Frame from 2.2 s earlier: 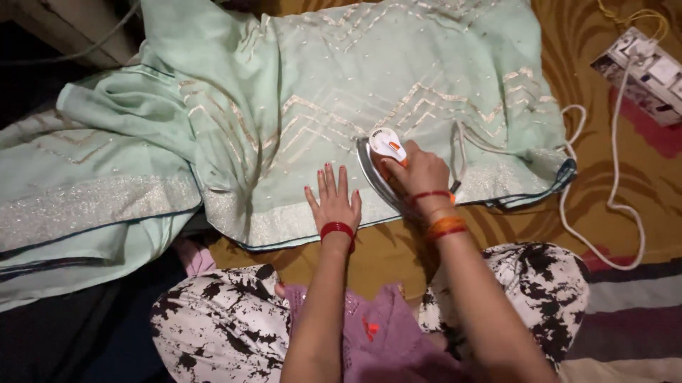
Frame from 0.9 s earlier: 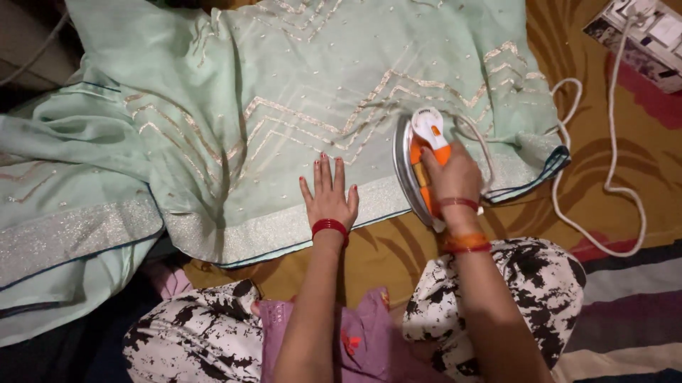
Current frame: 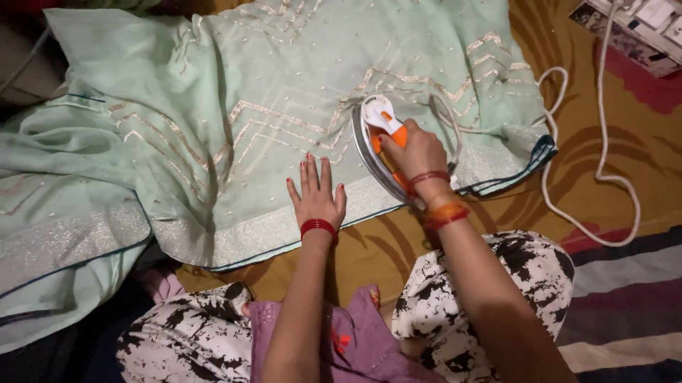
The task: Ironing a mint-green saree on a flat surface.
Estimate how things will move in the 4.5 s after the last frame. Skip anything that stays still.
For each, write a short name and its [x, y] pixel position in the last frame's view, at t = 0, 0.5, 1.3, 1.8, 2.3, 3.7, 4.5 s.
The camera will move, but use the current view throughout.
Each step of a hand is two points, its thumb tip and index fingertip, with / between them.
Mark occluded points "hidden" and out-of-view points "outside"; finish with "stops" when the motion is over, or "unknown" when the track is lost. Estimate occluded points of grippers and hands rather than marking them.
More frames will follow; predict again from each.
orange and white electric iron: [389, 149] [378, 182] [319, 152] [305, 151] [302, 152] [318, 114] [346, 83]
left hand: [340, 187]/[323, 158] [274, 159]/[255, 134] [270, 161]/[250, 137] stops
right hand: [382, 141]/[403, 135] [366, 182]/[379, 157] [310, 152]/[330, 134] [294, 150]/[315, 133] [294, 148]/[312, 129] [311, 93]/[320, 99] [342, 56]/[349, 67]

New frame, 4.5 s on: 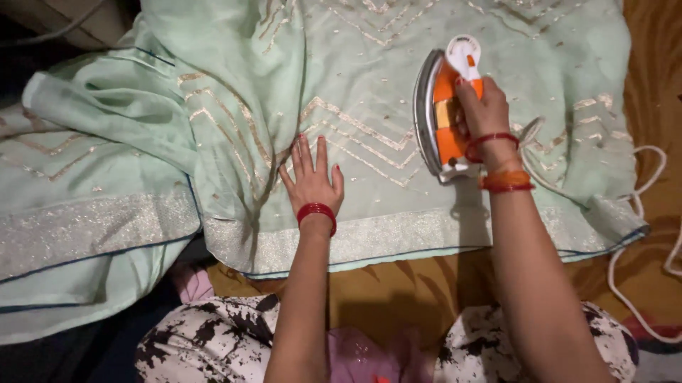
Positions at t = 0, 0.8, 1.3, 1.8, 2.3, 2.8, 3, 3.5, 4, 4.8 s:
orange and white electric iron: [452, 111] [466, 76] [464, 66] [473, 59] [460, 80] [441, 72] [433, 69] [402, 31] [388, 83] [377, 88]
left hand: [334, 167]/[320, 135] [334, 171]/[319, 139] [347, 181]/[340, 146] [419, 271]/[446, 254] [367, 99]/[360, 63] [347, 95]/[339, 60] [348, 96]/[340, 62] [347, 97]/[333, 62] [346, 97]/[331, 62] [337, 96]/[324, 53]
right hand: [461, 81]/[462, 93] [484, 40]/[489, 53] [476, 28]/[497, 25] [484, 20]/[504, 18] [464, 52]/[488, 44] unknown

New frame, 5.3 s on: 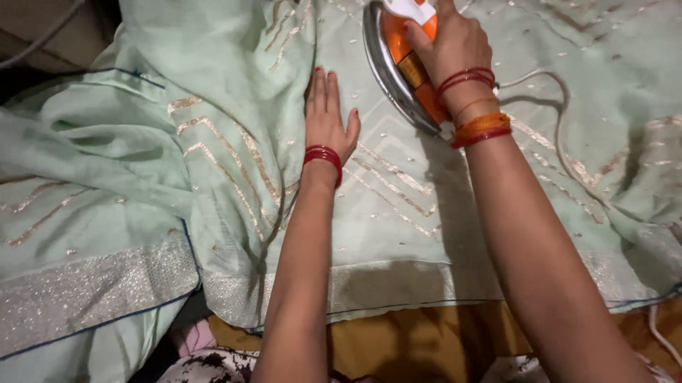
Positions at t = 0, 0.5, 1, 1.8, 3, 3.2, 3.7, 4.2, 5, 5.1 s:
orange and white electric iron: [410, 64] [467, 82] [510, 72] [526, 57] [460, 196] [441, 198] [424, 188] [401, 173] [496, 265] [501, 268]
left hand: [353, 110]/[329, 71] [351, 109]/[326, 69] [350, 107]/[326, 68] [424, 225]/[437, 186] [358, 220]/[343, 181] [357, 222]/[341, 182] [353, 223]/[333, 185] [353, 224]/[328, 186] [348, 224]/[327, 187] [346, 225]/[327, 188]
right hand: [408, 29]/[436, 14] [472, 47]/[504, 46] [522, 35]/[555, 25] [535, 24]/[569, 10] [471, 195]/[475, 167] [443, 203]/[449, 177] [432, 188]/[436, 168] [415, 169]/[417, 154] [514, 272]/[512, 251] [514, 277]/[518, 263]

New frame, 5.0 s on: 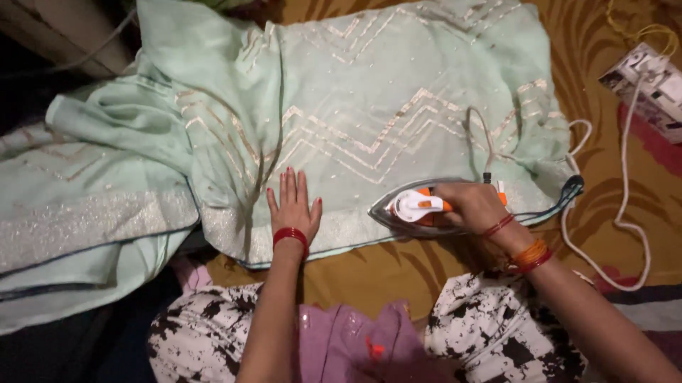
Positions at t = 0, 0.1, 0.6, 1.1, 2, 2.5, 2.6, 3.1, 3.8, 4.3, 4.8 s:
orange and white electric iron: [430, 207] [436, 211] [392, 222] [431, 214] [452, 194] outside outside outside outside outside [640, 168]
left hand: [317, 200]/[297, 171] [315, 200]/[296, 171] [313, 201]/[294, 173] [313, 203]/[295, 175] [370, 202]/[360, 175] [367, 201]/[359, 172] [366, 199]/[357, 172] [362, 197]/[354, 170] [634, 207]/[637, 194] [644, 259]/[663, 236] [493, 229]/[520, 198]
right hand: [445, 211]/[439, 193] [449, 217]/[447, 204] [393, 227]/[399, 213] [435, 218]/[435, 202] [479, 193]/[481, 182] [677, 185]/outside outside outside outside outside [635, 191]/[673, 187]

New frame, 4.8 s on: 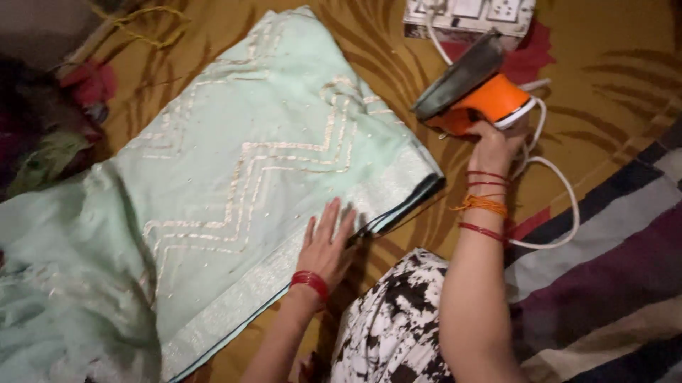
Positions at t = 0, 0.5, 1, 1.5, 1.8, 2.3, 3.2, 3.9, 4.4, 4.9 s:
orange and white electric iron: [474, 94] [461, 105] stops
mint-green saree with silver border: [202, 218] [202, 218] [202, 218] [202, 218] [248, 216] [258, 183] [203, 205] [166, 245] [155, 252] [160, 256]
left hand: [353, 250]/[354, 210] [277, 295]/[262, 272] [202, 177]/[195, 172] [178, 126]/[157, 117] [176, 120]/[166, 123] [246, 26]/[233, 10] [233, 287]/[228, 278] [240, 301]/[231, 295] [150, 316]/[144, 304] [182, 294]/[174, 280]
right hand: [476, 123]/[509, 97] [343, 195]/[338, 179] [268, 258]/[280, 240] [269, 249]/[286, 235] [290, 240]/[290, 240] [388, 165]/[401, 165] [286, 269]/[272, 256] [305, 252]/[285, 247] [341, 216]/[328, 209] [348, 214]/[336, 207]

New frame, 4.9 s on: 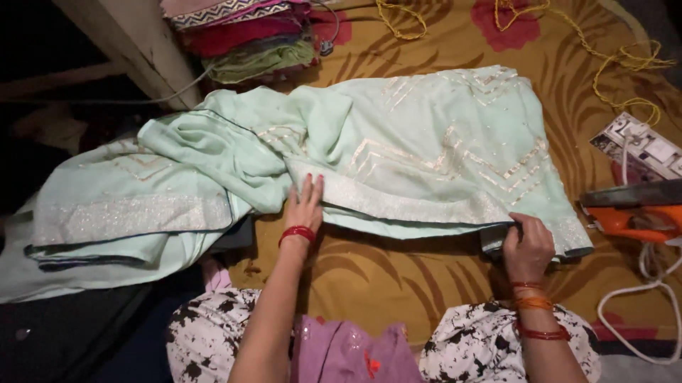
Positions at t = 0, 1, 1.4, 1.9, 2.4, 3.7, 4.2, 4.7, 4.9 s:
mint-green saree with silver border: [314, 170] [303, 195] [317, 189] [319, 185] [319, 177] [329, 189] stops
left hand: [315, 207]/[313, 194] [255, 287]/[254, 279] [319, 163]/[312, 157] [282, 127]/[274, 125] [282, 115]/[276, 99] [332, 151]/[316, 132] [359, 193]/[347, 169] [348, 259]/[345, 228] [345, 278]/[343, 261]
right hand: [515, 226]/[514, 215] [488, 257]/[485, 250] [422, 207]/[425, 199] [391, 151]/[398, 129] [391, 149]/[397, 131] [378, 141]/[387, 118] [397, 180]/[410, 151] [448, 207]/[459, 183] [435, 233]/[434, 207]

